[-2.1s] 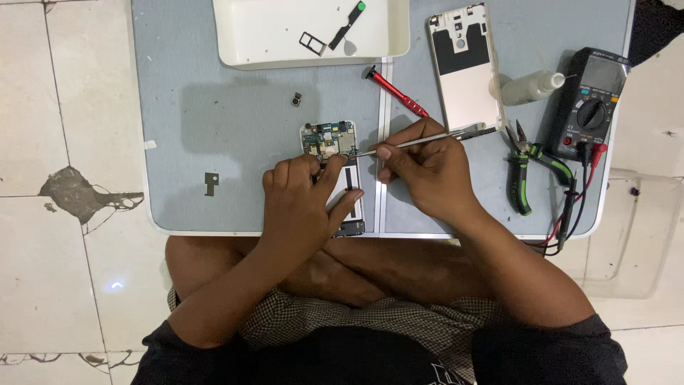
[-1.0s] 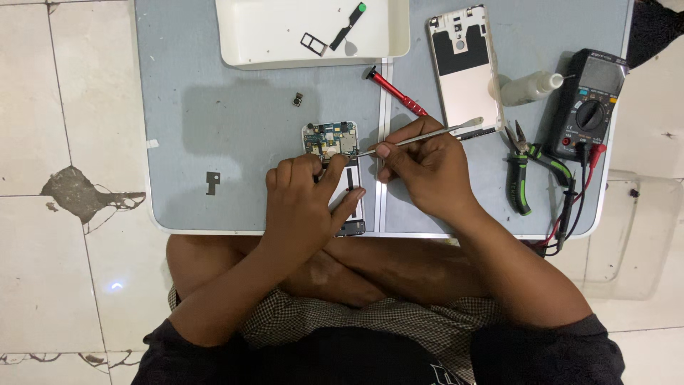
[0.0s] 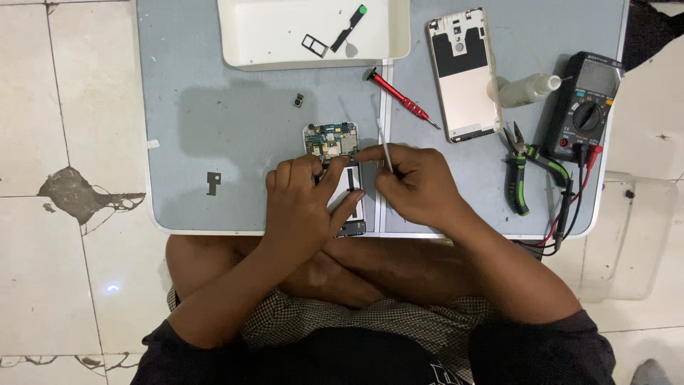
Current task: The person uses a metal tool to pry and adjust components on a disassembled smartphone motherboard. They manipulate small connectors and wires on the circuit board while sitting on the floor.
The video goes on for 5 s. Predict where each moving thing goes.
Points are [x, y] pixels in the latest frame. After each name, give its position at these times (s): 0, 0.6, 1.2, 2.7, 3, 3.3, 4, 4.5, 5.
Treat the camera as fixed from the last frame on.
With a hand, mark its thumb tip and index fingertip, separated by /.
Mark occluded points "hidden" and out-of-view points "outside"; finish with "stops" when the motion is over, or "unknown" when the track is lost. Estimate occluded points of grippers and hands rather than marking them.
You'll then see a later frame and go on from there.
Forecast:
metal pry tool: [387, 156] [371, 152] [370, 154] [379, 139] stops
right hand: [387, 169]/[362, 155] [376, 176]/[352, 156] [374, 174]/[351, 156] [359, 155]/[361, 147] stops

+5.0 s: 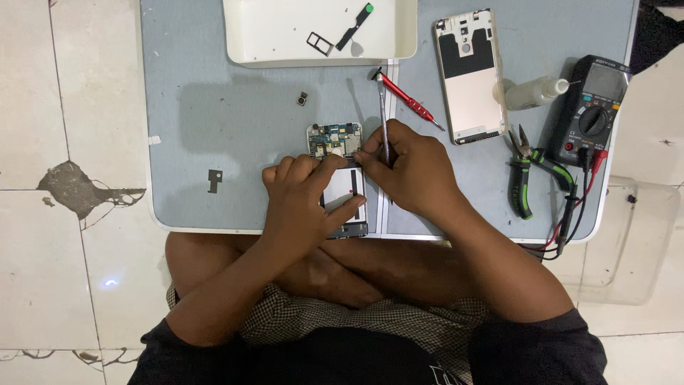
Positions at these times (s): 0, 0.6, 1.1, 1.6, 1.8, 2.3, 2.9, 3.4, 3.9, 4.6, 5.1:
metal pry tool: [386, 138] [386, 137] [386, 137] [395, 134] [397, 133] [411, 122] [425, 142] [428, 132] [420, 143] stops
left hand: [361, 197]/[345, 162] [360, 197]/[345, 163] [363, 198]/[346, 165] [333, 175]/[324, 156] [330, 176]/[323, 156] [352, 236]/[354, 173] [357, 230]/[344, 159] [356, 224]/[343, 162] [357, 221]/[344, 159] stops
right hand: [364, 153]/[370, 149] [365, 154]/[371, 148] [366, 152]/[371, 148] [374, 141]/[376, 143] [371, 137]/[373, 142] [407, 125]/[407, 145] [388, 140]/[379, 142] [387, 132]/[390, 136] [375, 144]/[382, 148] stops

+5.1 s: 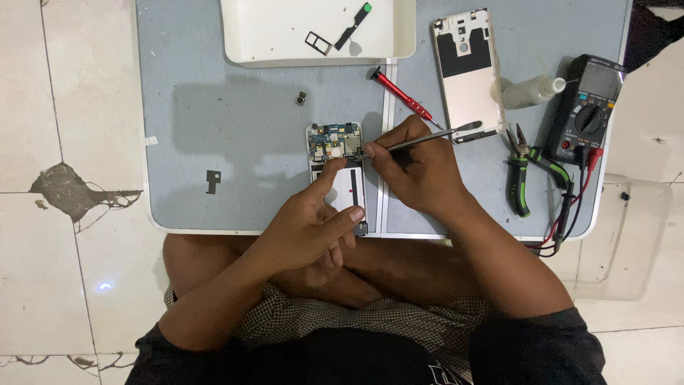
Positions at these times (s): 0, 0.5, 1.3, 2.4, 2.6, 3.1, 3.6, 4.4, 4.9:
metal pry tool: [417, 140] [418, 140] [417, 143] [415, 137] [418, 137] [418, 137] [426, 132] [390, 147] [385, 143]
left hand: [360, 218]/[346, 162] [360, 215]/[345, 162] [363, 215]/[345, 163] [365, 214]/[348, 160] [364, 215]/[348, 160] [364, 215]/[346, 162] [361, 221]/[347, 160] [342, 239]/[331, 134] [339, 222]/[325, 123]
right hand: [373, 143]/[382, 144] [371, 142]/[380, 143] [371, 143]/[383, 144] [371, 139]/[381, 140] [371, 139]/[382, 140] [371, 139]/[380, 140] [375, 132]/[385, 138] [383, 153]/[369, 130] [394, 164]/[403, 145]

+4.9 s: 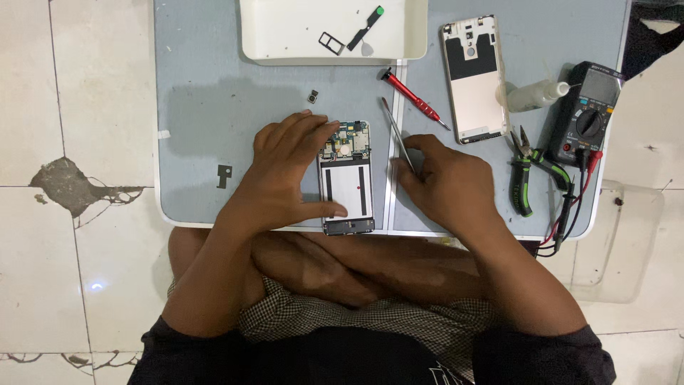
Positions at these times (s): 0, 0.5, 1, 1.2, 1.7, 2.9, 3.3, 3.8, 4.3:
metal pry tool: [400, 139] [411, 148] [411, 148] [411, 148] [411, 148] [423, 136] [467, 174] [416, 201] [399, 212]
opened smartphone with exposed motherboard: [345, 178] [343, 182] [340, 179] [344, 177] [358, 176] [368, 176] stops
left hand: [350, 217]/[338, 121] [344, 202]/[330, 121] [327, 161]/[308, 121] [331, 171]/[309, 124] [340, 201]/[334, 134] [353, 212]/[342, 163] [352, 223]/[343, 163] [351, 209]/[342, 161] [353, 208]/[341, 163]
right hand: [403, 162]/[412, 145] [331, 249]/[365, 175] [338, 248]/[351, 173] [380, 240]/[353, 165] [408, 217]/[362, 158] [444, 152]/[447, 147] [470, 178]/[469, 173] [391, 189]/[389, 180] [375, 192]/[374, 187]

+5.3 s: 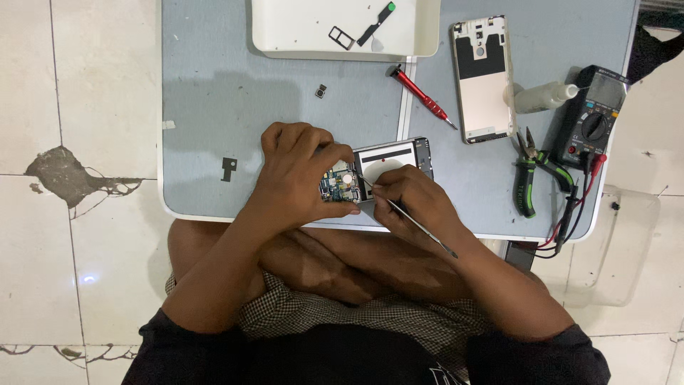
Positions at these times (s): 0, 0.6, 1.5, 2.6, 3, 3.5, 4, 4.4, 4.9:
metal pry tool: [408, 216] [409, 215] [410, 214] [411, 213] [415, 212] [416, 210] [437, 165] [443, 163] [424, 182]
left hand: [361, 202]/[350, 159] [360, 205]/[350, 157] [364, 204]/[353, 158] [359, 203]/[350, 159] [358, 205]/[351, 155] [359, 207]/[353, 157] [356, 215]/[348, 153] [351, 217]/[345, 155] [342, 218]/[342, 163]
right hand: [377, 193]/[377, 193] [378, 191]/[376, 191] [376, 190]/[375, 193] [375, 191]/[374, 192] [380, 190]/[379, 191] [381, 188]/[380, 187] [437, 153]/[409, 170] [403, 170]/[411, 161] [384, 170]/[390, 168]

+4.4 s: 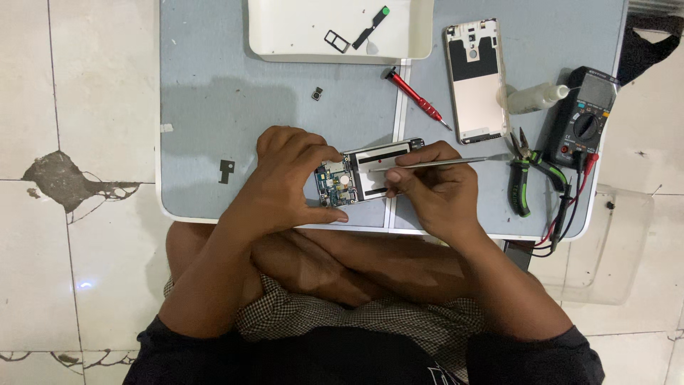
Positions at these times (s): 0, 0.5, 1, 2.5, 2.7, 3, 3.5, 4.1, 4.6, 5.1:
metal pry tool: [438, 163] [419, 182] [416, 182] [456, 153] [453, 145] [428, 155] [409, 195] stops
left hand: [348, 217]/[341, 156] [339, 219]/[338, 164] [344, 216]/[340, 163] [331, 196]/[341, 157] stops
right hand: [399, 170]/[407, 161] [380, 171]/[386, 168] [377, 171]/[383, 169] [449, 159]/[475, 102] [453, 148]/[454, 128] [413, 155]/[421, 151] [390, 179]/[394, 177] [390, 174]/[392, 178] stops

